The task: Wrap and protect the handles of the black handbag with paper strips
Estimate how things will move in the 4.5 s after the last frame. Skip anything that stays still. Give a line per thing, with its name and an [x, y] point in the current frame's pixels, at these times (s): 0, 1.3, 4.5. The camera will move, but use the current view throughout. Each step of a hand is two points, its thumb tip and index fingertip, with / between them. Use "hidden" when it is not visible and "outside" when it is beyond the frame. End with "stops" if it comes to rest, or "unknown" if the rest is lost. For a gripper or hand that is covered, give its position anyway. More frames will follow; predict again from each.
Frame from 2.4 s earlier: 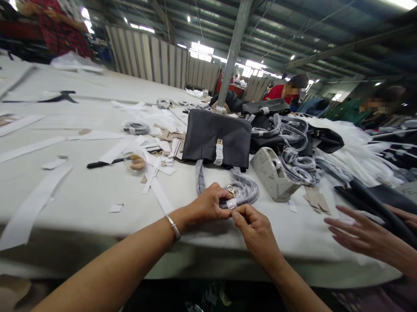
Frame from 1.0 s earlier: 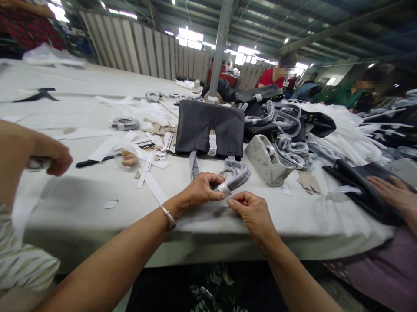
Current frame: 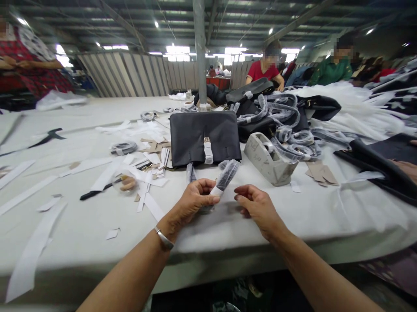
coiled plastic-wrapped bag strap: [225, 177] [234, 184] hidden
left hand: [222, 199]/[217, 187] [226, 206]/[228, 198] [184, 177]/[183, 177]
right hand: [233, 197]/[233, 195] [222, 198]/[222, 198] unknown

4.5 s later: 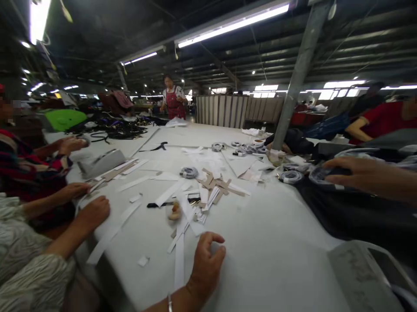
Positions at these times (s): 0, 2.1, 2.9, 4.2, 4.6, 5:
bunch of brown and white paper strips: [218, 185] [218, 185] [214, 193] [224, 193] [225, 188] [226, 177]
left hand: [221, 248]/[221, 244] [207, 226]/[213, 240] [244, 245]/[247, 255] [104, 211]/[102, 219] [232, 255]/[229, 254] [241, 264]/[236, 257]

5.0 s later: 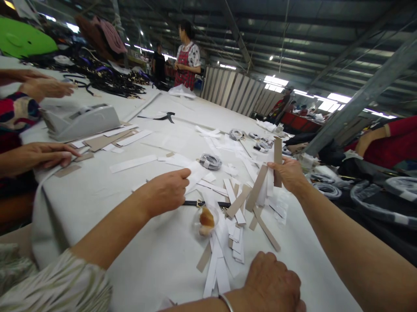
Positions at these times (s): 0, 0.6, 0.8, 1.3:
bunch of brown and white paper strips: [268, 179] [273, 197] [269, 195] [247, 212]
right hand: [266, 164]/[269, 158] [268, 189]/[274, 181] [271, 182]/[273, 177] [246, 202]/[245, 199]

